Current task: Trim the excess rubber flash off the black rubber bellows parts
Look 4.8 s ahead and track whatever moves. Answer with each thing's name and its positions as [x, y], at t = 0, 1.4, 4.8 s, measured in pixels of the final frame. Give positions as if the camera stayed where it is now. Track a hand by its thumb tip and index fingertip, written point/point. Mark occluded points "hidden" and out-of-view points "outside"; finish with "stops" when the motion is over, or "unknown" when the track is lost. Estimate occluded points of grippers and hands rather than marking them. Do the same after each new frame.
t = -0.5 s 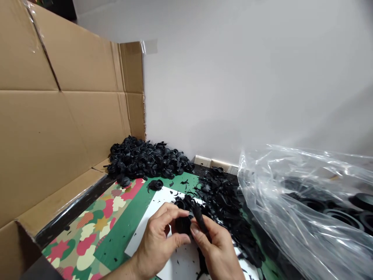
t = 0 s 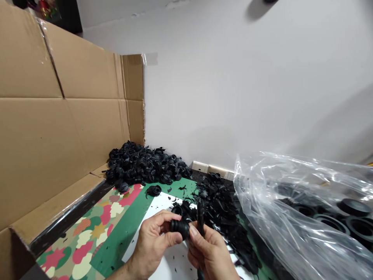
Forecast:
black-handled trimming tool: [200, 220] [196, 222] [288, 217]
left hand: [184, 235]/[182, 221] [180, 235]/[179, 227] [178, 238]/[182, 234]
right hand: [191, 223]/[190, 236] [184, 226]/[186, 239] [257, 214]/[239, 218]

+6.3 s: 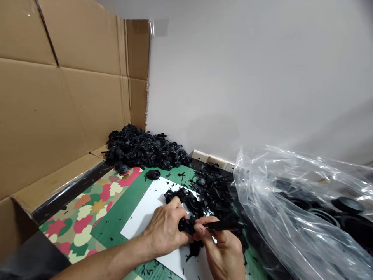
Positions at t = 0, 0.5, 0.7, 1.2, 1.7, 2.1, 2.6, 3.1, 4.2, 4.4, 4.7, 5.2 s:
black-handled trimming tool: [220, 226] [229, 226] [241, 227] [240, 219] [224, 219] [226, 221] [220, 219] [232, 218] [227, 218] [222, 225] [226, 224] [207, 219]
black rubber bellows part: [186, 226] [187, 222] [186, 232] [186, 230] [181, 217] [181, 217] [184, 218] [176, 212] [181, 230] [181, 215] [187, 215] [182, 220]
clump of black rubber flash: [194, 236] [194, 236] [192, 242] [192, 239] [186, 241] [185, 241] [185, 240] [178, 238] [192, 227] [194, 221] [198, 224] [188, 224]
left hand: [192, 233]/[189, 225] [194, 224]/[185, 210] [191, 231]/[184, 214] [190, 236]/[184, 219] [183, 214]/[184, 208] [182, 219]/[182, 211] [185, 222]/[182, 215] [179, 213]/[172, 208] [188, 232]/[183, 232] [187, 209]/[178, 216] [190, 212]/[182, 219] [184, 212]/[179, 218]
right hand: [198, 223]/[196, 226] [204, 219]/[199, 228] [214, 219]/[212, 221] [218, 214]/[214, 221] [204, 213]/[201, 218] [205, 213]/[202, 217] [196, 214]/[192, 218] [212, 212]/[210, 214] [214, 219]/[209, 216] [209, 217]/[204, 219] [208, 215]/[204, 212] [189, 218]/[185, 215]

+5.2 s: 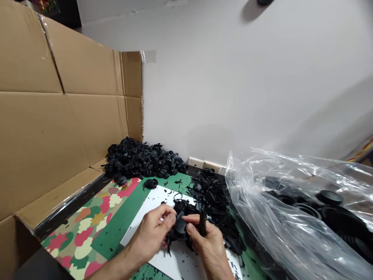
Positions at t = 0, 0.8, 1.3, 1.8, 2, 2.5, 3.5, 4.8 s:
black-handled trimming tool: [203, 223] [218, 215] [209, 226] [196, 230] [191, 233] [203, 235] [215, 240] [175, 251]
black rubber bellows part: [179, 226] [189, 251] [170, 219] [175, 220] [176, 220] [182, 233] [171, 227] [157, 199]
clump of black rubber flash: [186, 229] [201, 237] [186, 224] [181, 225] [179, 219] [184, 221] [185, 232] [178, 265]
left hand: [180, 216]/[177, 224] [191, 253]/[186, 242] [168, 211]/[165, 213] [175, 211]/[171, 211] [177, 211]/[175, 220] [185, 241]/[193, 232] [176, 233]/[172, 216] [160, 195]/[157, 189]
right hand: [186, 222]/[182, 221] [203, 209]/[202, 221] [195, 221]/[193, 228] unknown

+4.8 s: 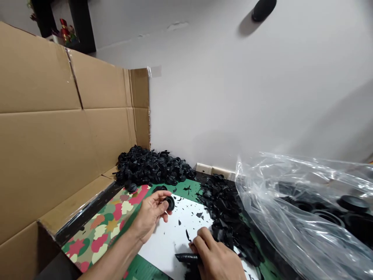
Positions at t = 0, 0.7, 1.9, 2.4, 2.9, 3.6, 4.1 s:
black-handled trimming tool: [189, 258] [208, 222] hidden hidden hidden [209, 227] [208, 226]
black rubber bellows part: [169, 204] [169, 219] [175, 220] [178, 218] [182, 218] [187, 224] [185, 224]
clump of black rubber flash: [194, 271] [193, 252] stops
left hand: [172, 200]/[168, 194] [165, 217]/[170, 210] [172, 217]/[177, 214] [181, 226]/[178, 211] [186, 229]/[186, 212] [192, 235]/[192, 217] [190, 230]/[187, 215]
right hand: [201, 246]/[195, 251] [196, 219]/[196, 225] unknown

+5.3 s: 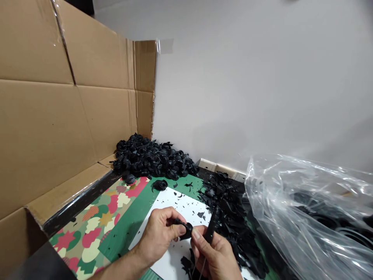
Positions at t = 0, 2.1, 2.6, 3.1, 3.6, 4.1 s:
black-handled trimming tool: [210, 232] [230, 246] [229, 242] [247, 251] [231, 243] [226, 234]
left hand: [191, 228]/[185, 227] [185, 234]/[189, 231] [181, 232]/[189, 232] [183, 235]/[189, 231] stops
right hand: [193, 227]/[197, 248] [200, 236]/[198, 234] [200, 231]/[199, 230] [211, 230]/[208, 233] [203, 234]/[200, 234] [202, 229]/[197, 236]

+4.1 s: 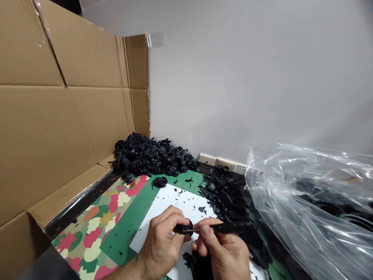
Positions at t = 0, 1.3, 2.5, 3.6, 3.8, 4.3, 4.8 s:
black-handled trimming tool: [225, 228] [229, 244] [231, 224] [231, 228] [233, 230] [231, 236] [209, 223]
black rubber bellows part: [184, 228] [183, 227] [184, 223] [182, 223] stops
left hand: [186, 230]/[190, 228] [190, 230]/[188, 228] [186, 226]/[190, 216] [184, 225]/[188, 219] [183, 226]/[188, 220] [183, 229]/[188, 223] [181, 203]/[184, 222]
right hand: [200, 224]/[196, 231] [198, 232]/[193, 235] [215, 219]/[208, 226] [211, 225]/[206, 224] [209, 225]/[205, 222] [204, 227]/[202, 225] [199, 223]/[195, 224]

